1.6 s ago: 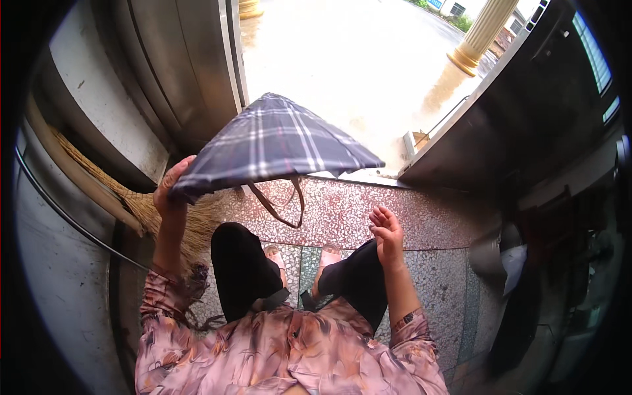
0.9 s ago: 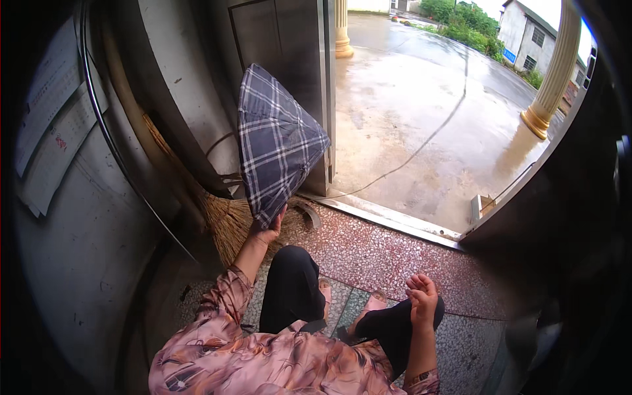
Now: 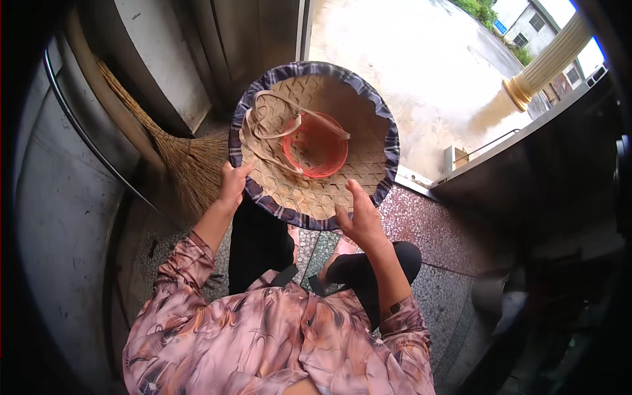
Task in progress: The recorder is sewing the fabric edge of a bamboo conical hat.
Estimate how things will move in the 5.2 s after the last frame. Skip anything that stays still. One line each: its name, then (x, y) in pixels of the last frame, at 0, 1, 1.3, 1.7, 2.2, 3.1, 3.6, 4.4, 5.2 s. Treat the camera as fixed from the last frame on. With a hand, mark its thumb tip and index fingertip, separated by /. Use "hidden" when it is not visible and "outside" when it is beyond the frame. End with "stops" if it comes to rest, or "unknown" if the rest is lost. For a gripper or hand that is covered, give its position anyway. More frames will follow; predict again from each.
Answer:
bamboo conical hat with plaid fabric cover: (314, 146) (323, 175) (322, 180) (323, 181) stops
left hand: (249, 166)/(251, 158) (257, 182)/(258, 174) (255, 184)/(256, 175) (253, 181)/(254, 171) (252, 185)/(254, 175) (316, 271)/(321, 260) (316, 281)/(321, 269) (313, 280)/(316, 272) (312, 272)/(306, 271)
right hand: (338, 210)/(349, 184) (321, 255)/(328, 253) (355, 223)/(348, 230) (509, 204)/(500, 196) (402, 251)/(401, 239) (348, 258)/(345, 249) (337, 277)/(333, 267) (335, 279)/(335, 276) (332, 270)/(332, 265)

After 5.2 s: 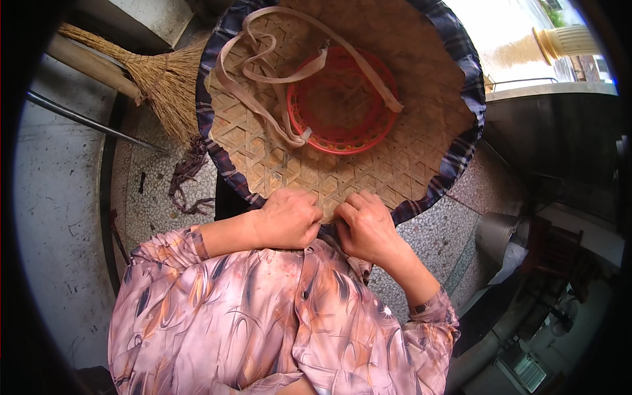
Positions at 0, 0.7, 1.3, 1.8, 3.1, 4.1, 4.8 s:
bamboo conical hat with plaid fabric cover: (341, 105) (339, 110) (340, 108) (340, 107) (359, 124) (354, 127) (353, 129)
left hand: (315, 225)/(308, 223) (308, 241)/(311, 229) (305, 237)/(310, 229) (306, 231)/(305, 226) (274, 210)/(281, 220) (263, 212)/(269, 213) (266, 212)/(274, 218)
right hand: (340, 224)/(341, 218) (337, 236)/(337, 230) (338, 236)/(337, 231) (336, 237)/(338, 233) (289, 225)/(292, 221) (277, 223)/(281, 221) (274, 227)/(277, 222)

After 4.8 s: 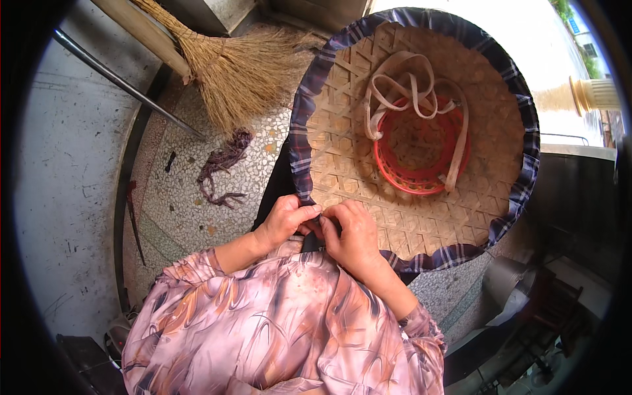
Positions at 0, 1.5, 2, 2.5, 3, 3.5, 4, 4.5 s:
sewing needle with thread: hidden hidden hidden hidden hidden (322, 202) (435, 223) (553, 241)
left hand: (318, 206)/(323, 215) (311, 214)/(319, 202) (310, 211)/(308, 199) (310, 202)/(313, 191) (304, 203)/(302, 199) (319, 195)/(317, 197) (321, 199)/(314, 208) (320, 197)/(319, 198)
right hand: (324, 223)/(329, 218) (328, 217)/(331, 215) (325, 221)/(331, 215) (324, 206)/(330, 205) (325, 206)/(332, 204) (328, 207)/(334, 208) (441, 282)/(435, 266) (536, 245)/(543, 222)

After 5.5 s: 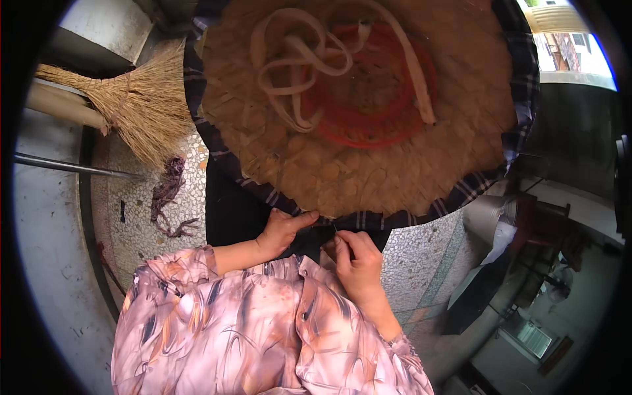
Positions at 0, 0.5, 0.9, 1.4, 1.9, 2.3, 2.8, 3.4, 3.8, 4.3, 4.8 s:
bamboo conical hat with plaid fabric cover: (363, 89) (357, 87) (355, 88) (354, 89) (354, 88) (353, 86) (348, 86) stops
sewing needle with thread: (335, 229) (356, 214) hidden hidden hidden hidden hidden hidden (350, 231) (345, 223) (342, 219)
left hand: (312, 215)/(314, 222) (316, 212)/(321, 221) (314, 215)/(322, 211) (313, 217)/(317, 219) (312, 212)/(317, 217) (304, 239)/(293, 231) (318, 233)/(329, 225) (311, 235)/(327, 218) stops
right hand: (340, 241)/(340, 236) (359, 224)/(360, 209) (358, 228)/(351, 215) (344, 226)/(344, 217) (343, 223)/(346, 221) (343, 216)/(345, 213) (346, 219)/(350, 219) (370, 222)/(364, 211) (359, 236)/(359, 234) (354, 231)/(357, 234) (354, 231)/(352, 231)

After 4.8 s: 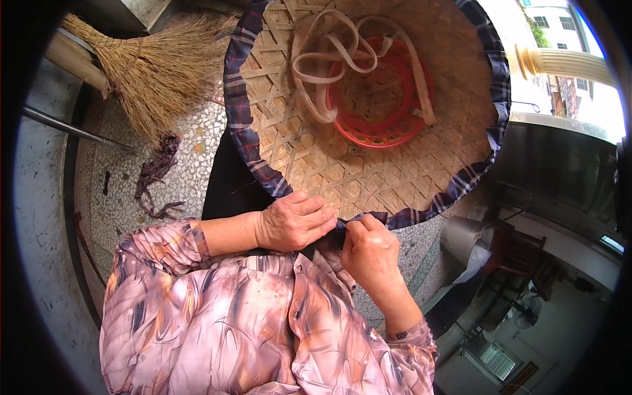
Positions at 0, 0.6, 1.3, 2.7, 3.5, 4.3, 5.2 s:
bamboo conical hat with plaid fabric cover: (368, 99) (371, 95) (368, 98) (375, 88) stops
left hand: (315, 233)/(332, 220) (316, 231)/(330, 216) (320, 237)/(333, 222) (308, 224)/(319, 215) (313, 228)/(324, 219) stops
right hand: (352, 233)/(351, 233) (344, 230)/(345, 225) (350, 236)/(353, 236) (335, 217)/(339, 212) (351, 226)/(357, 225) (346, 225)/(350, 212) (347, 228)/(352, 228)

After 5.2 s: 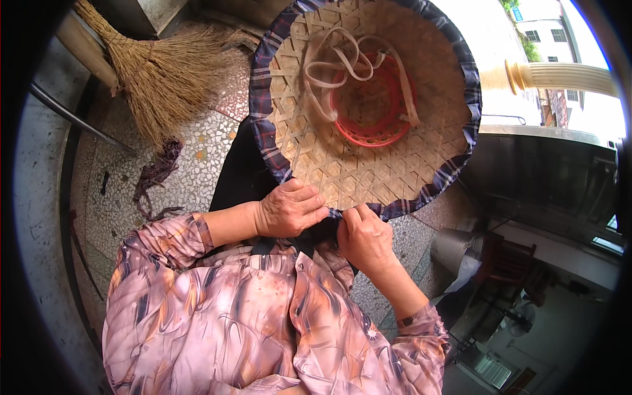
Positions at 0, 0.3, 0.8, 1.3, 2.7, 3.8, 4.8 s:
right hand: (344, 221)/(349, 221) (342, 221)/(348, 221) (343, 220)/(351, 218) (342, 224)/(346, 217) (340, 204)/(346, 205) (334, 184)/(338, 181) (444, 184)/(441, 177)

